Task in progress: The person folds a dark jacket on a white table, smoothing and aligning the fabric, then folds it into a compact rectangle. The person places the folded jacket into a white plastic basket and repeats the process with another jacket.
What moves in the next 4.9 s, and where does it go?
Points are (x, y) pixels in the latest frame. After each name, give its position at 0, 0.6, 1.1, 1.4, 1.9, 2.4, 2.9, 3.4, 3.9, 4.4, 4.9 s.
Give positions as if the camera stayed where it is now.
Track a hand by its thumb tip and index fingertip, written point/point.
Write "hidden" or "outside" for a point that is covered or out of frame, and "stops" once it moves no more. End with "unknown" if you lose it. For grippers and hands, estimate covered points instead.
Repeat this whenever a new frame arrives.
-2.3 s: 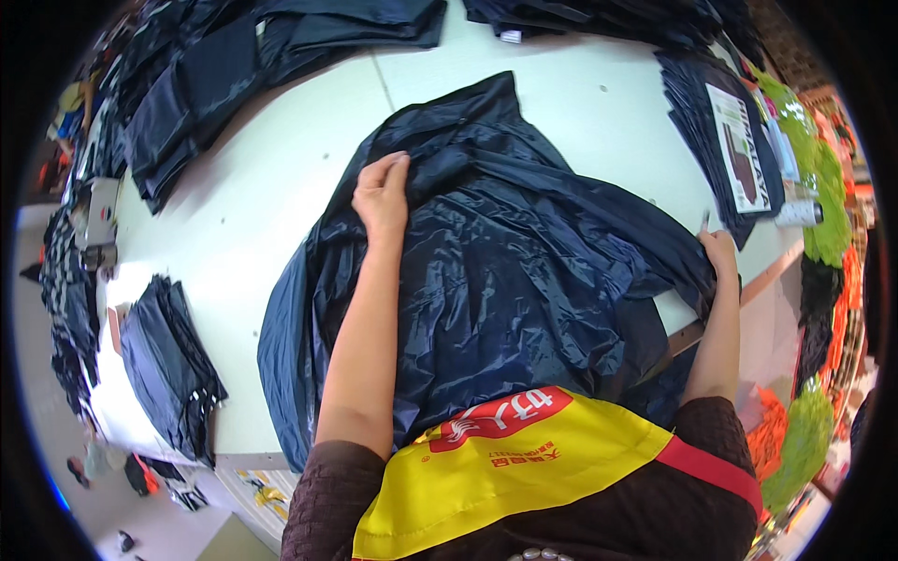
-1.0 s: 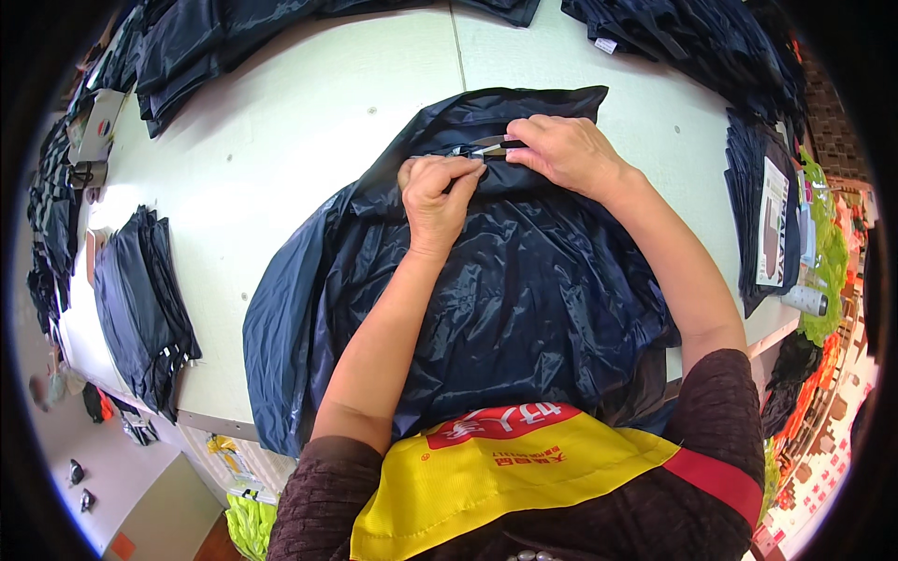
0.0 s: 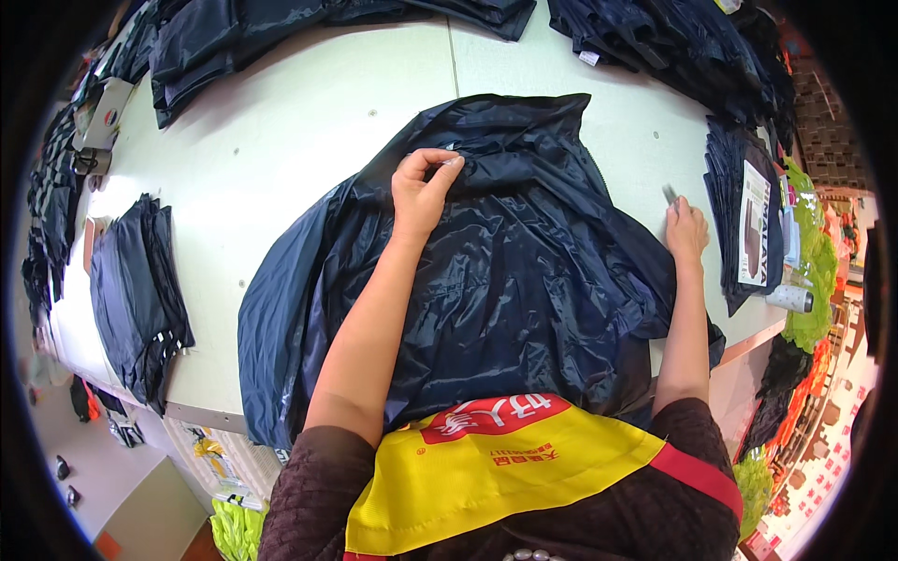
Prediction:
dark navy jacket: (470, 273) (447, 286) (441, 275) (442, 271) (449, 268) (439, 271) (440, 271) (446, 264) (473, 258) (476, 253) (488, 248)
left hand: (457, 163)/(453, 158) (145, 328)/(151, 310) (156, 335)/(160, 296) (296, 125)/(276, 117) (345, 156)/(345, 145) (331, 149)/(337, 133) (335, 138)/(329, 134) (334, 164)/(333, 149) (471, 152)/(480, 126) (497, 126)/(480, 113) (511, 105)/(500, 101)
right hand: (675, 202)/(686, 195) (459, 184)/(444, 163) (437, 150)/(443, 139) (436, 150)/(441, 139) (431, 150)/(440, 142) (414, 130)/(433, 130) (368, 158)/(381, 146) (384, 153)/(410, 145) (494, 122)/(491, 114) (508, 97)/(505, 96) (525, 109)/(524, 104)

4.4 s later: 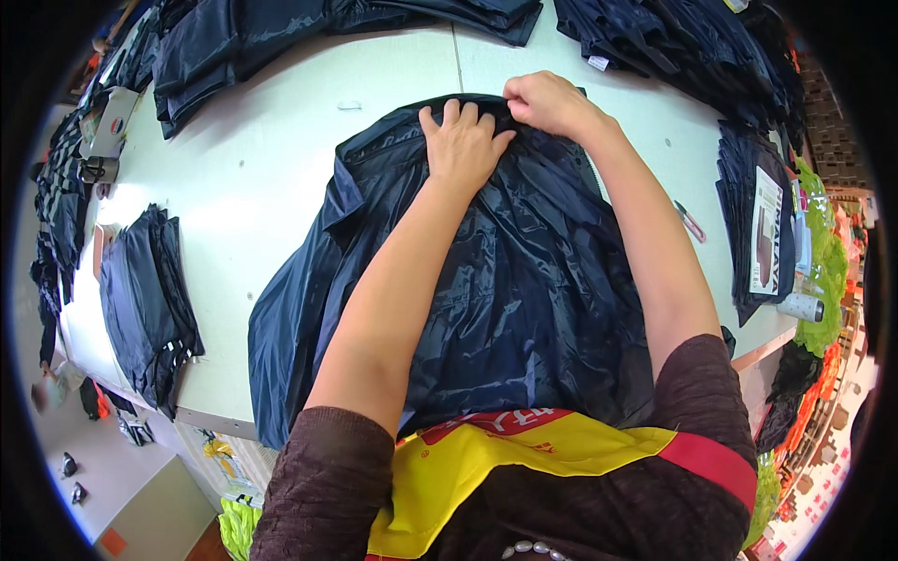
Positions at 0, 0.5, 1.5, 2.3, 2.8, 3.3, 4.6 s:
dark navy jacket: (484, 266) (497, 261) (435, 292) (415, 306) (396, 318) (403, 321) (468, 321)
pink thread snips: (690, 222) (690, 222) (690, 222) (550, 94) (298, 239) (293, 208) hidden
left hand: (506, 137)/(489, 124) (519, 116)/(508, 111) (296, 298)/(270, 291) (294, 243)/(305, 246) (316, 250)/(311, 248) (315, 250)/(313, 247) (339, 370)/(306, 345)
right hand: (516, 107)/(513, 105) (534, 119)/(533, 114) (681, 202)/(685, 173) (548, 115)/(515, 118) (302, 242)/(312, 226) (307, 214)/(321, 201) (580, 294)/(577, 263)

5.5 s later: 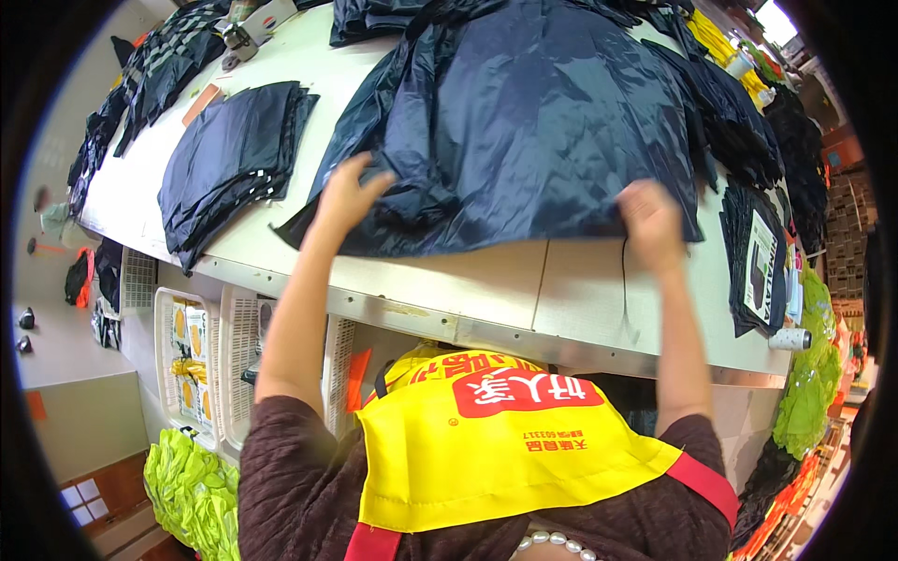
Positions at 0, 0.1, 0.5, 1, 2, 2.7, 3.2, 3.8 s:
dark navy jacket: (519, 133) (512, 139) (508, 136) (514, 162) (518, 178) (513, 184) stops
pink thread snips: hidden hidden (492, 212) (480, 221) (501, 238) (471, 307) (504, 271) (504, 272)
left hand: (390, 177)/(367, 155) (385, 217)/(367, 196) (424, 216)/(419, 187) (394, 263)/(406, 222) (425, 266)/(436, 264) (438, 257)/(453, 269) (441, 260)/(455, 271) (450, 264)/(462, 271)
right hand: (629, 190)/(630, 188) (559, 239)/(564, 233) (481, 215)/(481, 215) (451, 233)/(449, 220) (475, 263)/(469, 258) (469, 286)/(471, 281) (505, 286)/(511, 260) (498, 290)/(506, 265)

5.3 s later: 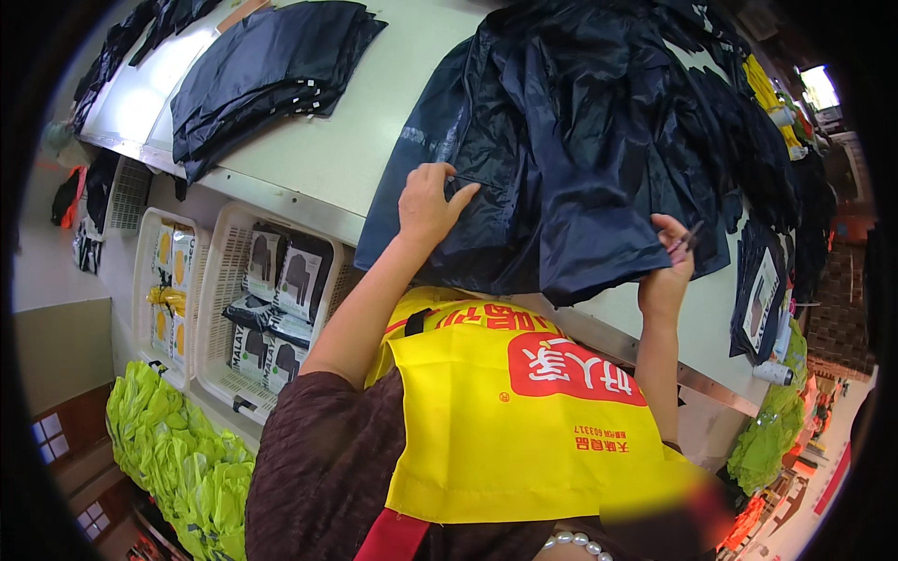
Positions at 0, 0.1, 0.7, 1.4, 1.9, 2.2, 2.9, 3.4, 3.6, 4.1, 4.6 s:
dark navy jacket: (561, 147) (558, 147) (541, 145) (541, 145) (541, 145) (541, 145) (541, 143) (515, 130) (502, 129) (507, 172) (512, 158)
pink thread snips: (688, 238) (704, 236) (567, 254) (636, 319) (661, 320) (712, 299) (707, 255) (670, 286) (662, 259) hidden hidden
left hand: (472, 189)/(455, 175) (442, 171)/(433, 160) (370, 129)/(373, 117) (670, 551)/(689, 533) outside/(716, 557) (732, 391)/(737, 377) (727, 312)/(751, 285) (619, 286)/(632, 260) (640, 223)/(644, 215) (531, 304)/(556, 291) (588, 298)/(605, 263)
right hand: (641, 236)/(654, 217) (648, 221)/(663, 198) (536, 260)/(533, 255) (615, 323)/(611, 318) (651, 321)/(641, 320) (705, 298)/(697, 298) (705, 262)/(706, 259) (664, 284)/(657, 281) (662, 250)/(651, 241) (643, 312)/(645, 301) (717, 248)/(715, 263)

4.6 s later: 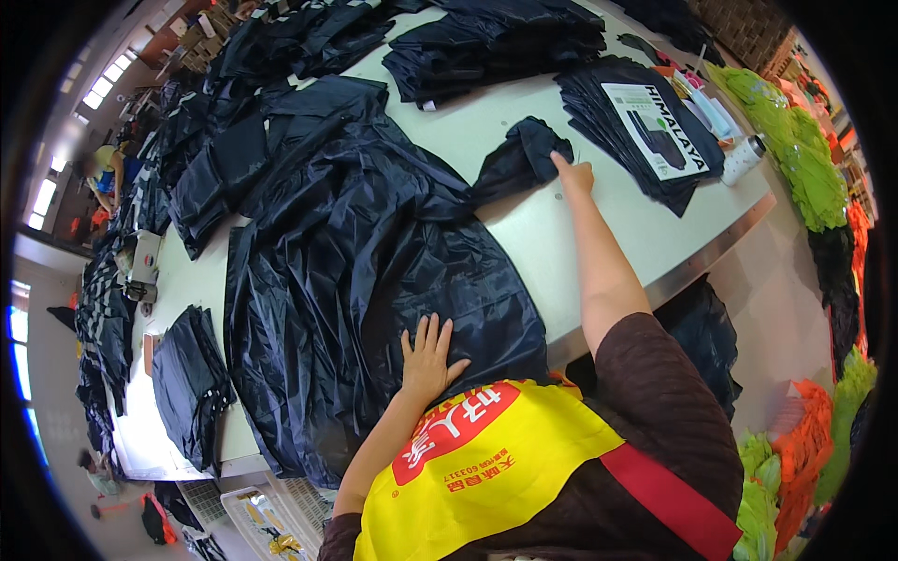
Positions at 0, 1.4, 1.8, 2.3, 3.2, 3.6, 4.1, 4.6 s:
pink thread snips: hidden (405, 353) (385, 352) (388, 383) (402, 390) (405, 388) (403, 389) (588, 219)
left hand: (466, 359)/(450, 322) (345, 331)/(359, 321) (395, 372)/(408, 359) (400, 363)/(409, 365) (400, 364)/(414, 369) (402, 358)/(415, 367) (409, 358)/(418, 364) (431, 397)/(435, 368)
right hand: (558, 157)/(577, 166) (423, 349)/(426, 345) (411, 347)/(411, 339) (419, 377)/(428, 363) (451, 374)/(440, 353) (451, 371)/(447, 350) (446, 375)/(451, 357) (582, 223)/(593, 204)

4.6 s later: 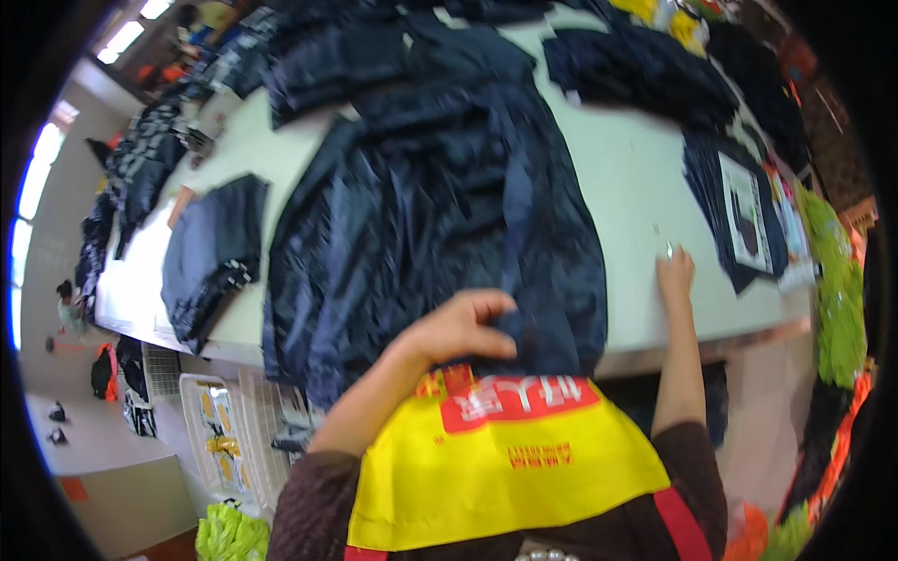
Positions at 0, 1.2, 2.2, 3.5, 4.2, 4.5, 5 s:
dark navy jacket: (442, 231) (439, 234) (379, 284) (399, 210) (407, 232) (361, 239) (424, 263)
left hand: (508, 350)/(521, 323) (478, 293)/(472, 285) (446, 325)/(448, 304) (177, 159)/(170, 152) (331, 293)/(318, 294) (167, 211)/(165, 197) (411, 304)/(406, 286)
right hand: (657, 256)/(672, 244) (550, 293)/(553, 280) (438, 436)/(432, 427) outside (539, 294)/(551, 287) (679, 143)/(660, 144) (472, 349)/(480, 336)

